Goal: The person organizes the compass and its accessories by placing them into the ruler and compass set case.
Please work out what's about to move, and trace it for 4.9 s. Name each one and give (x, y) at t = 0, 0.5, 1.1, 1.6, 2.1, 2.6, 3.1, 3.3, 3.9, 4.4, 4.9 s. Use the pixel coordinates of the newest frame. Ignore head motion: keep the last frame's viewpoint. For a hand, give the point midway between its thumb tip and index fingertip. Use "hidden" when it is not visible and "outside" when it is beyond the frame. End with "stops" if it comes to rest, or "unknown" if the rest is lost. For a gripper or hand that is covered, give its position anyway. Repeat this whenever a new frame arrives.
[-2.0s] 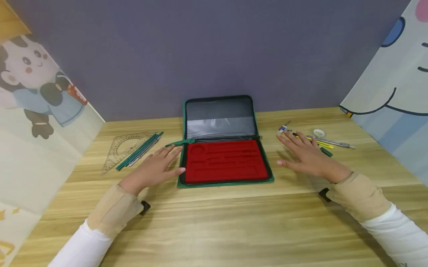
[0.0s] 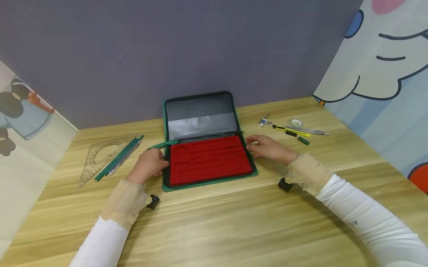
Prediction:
yellow utility knife: (292, 131) (292, 131) (292, 131) (292, 131) (282, 126) (282, 127) (281, 124) (280, 121) (249, 127) (228, 133) (218, 138)
right hand: (249, 143) (258, 138) (286, 126) (296, 129) (294, 131) (293, 132) (292, 130) (289, 128) (258, 132) (236, 135) (222, 139)

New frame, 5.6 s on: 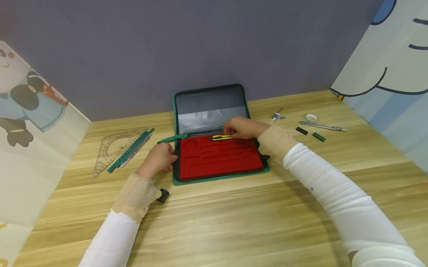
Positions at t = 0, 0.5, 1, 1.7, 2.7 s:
right hand: (231, 136) (230, 137) (230, 138) (231, 138) (281, 118)

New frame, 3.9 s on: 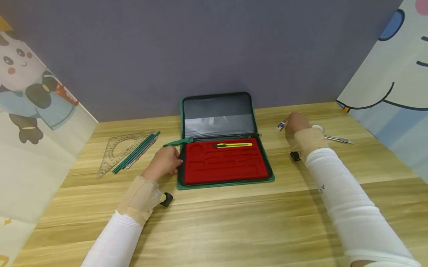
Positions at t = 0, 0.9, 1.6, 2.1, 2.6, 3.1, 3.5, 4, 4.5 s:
small metal pencil sharpener: hidden hidden hidden (228, 140) (215, 145) (211, 146) stops
right hand: (294, 127) (291, 127) (253, 129) (230, 140) (216, 145) (211, 147) (209, 148) (209, 148) (215, 142)

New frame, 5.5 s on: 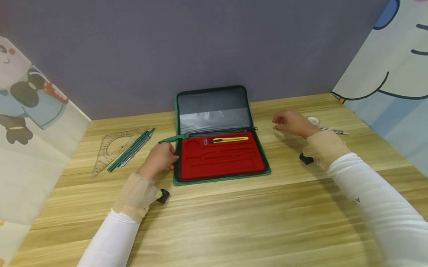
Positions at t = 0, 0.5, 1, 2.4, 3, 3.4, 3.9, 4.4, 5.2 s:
small black lead case: (303, 134) (303, 134) (302, 132) (261, 135) (226, 149) (211, 156) stops
right hand: (277, 125) (301, 128) (307, 133) (267, 135) (230, 150) (214, 158) (210, 159) (209, 159) (220, 156)

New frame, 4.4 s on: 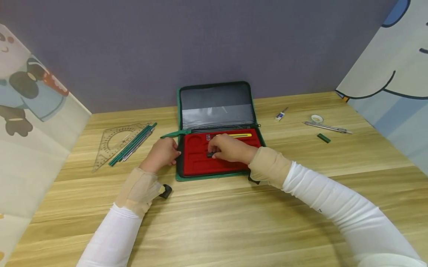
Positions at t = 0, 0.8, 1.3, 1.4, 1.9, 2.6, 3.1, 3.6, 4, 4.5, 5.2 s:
small green lead case: (324, 138) (324, 138) (324, 138) (324, 138) (323, 137) (322, 136) (310, 136) (282, 137) (258, 140) (235, 148) (226, 154)
right hand: (213, 156) (224, 153) (263, 144) (272, 144) (308, 136) (328, 138) (316, 138) (287, 139) (261, 141) (238, 148) (229, 154)

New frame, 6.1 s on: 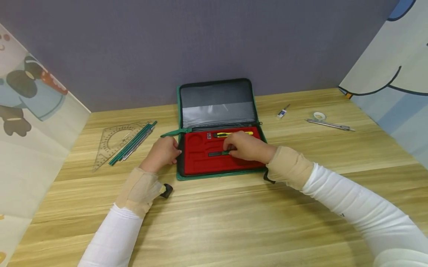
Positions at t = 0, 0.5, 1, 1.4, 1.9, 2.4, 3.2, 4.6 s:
silver drawing compass: (330, 125) (330, 125) (330, 125) (330, 125) (330, 125) (332, 122) (328, 126) (270, 134)
right hand: (229, 153) (246, 145) (287, 135) (317, 131) (342, 127) (339, 128) (335, 130) (281, 134)

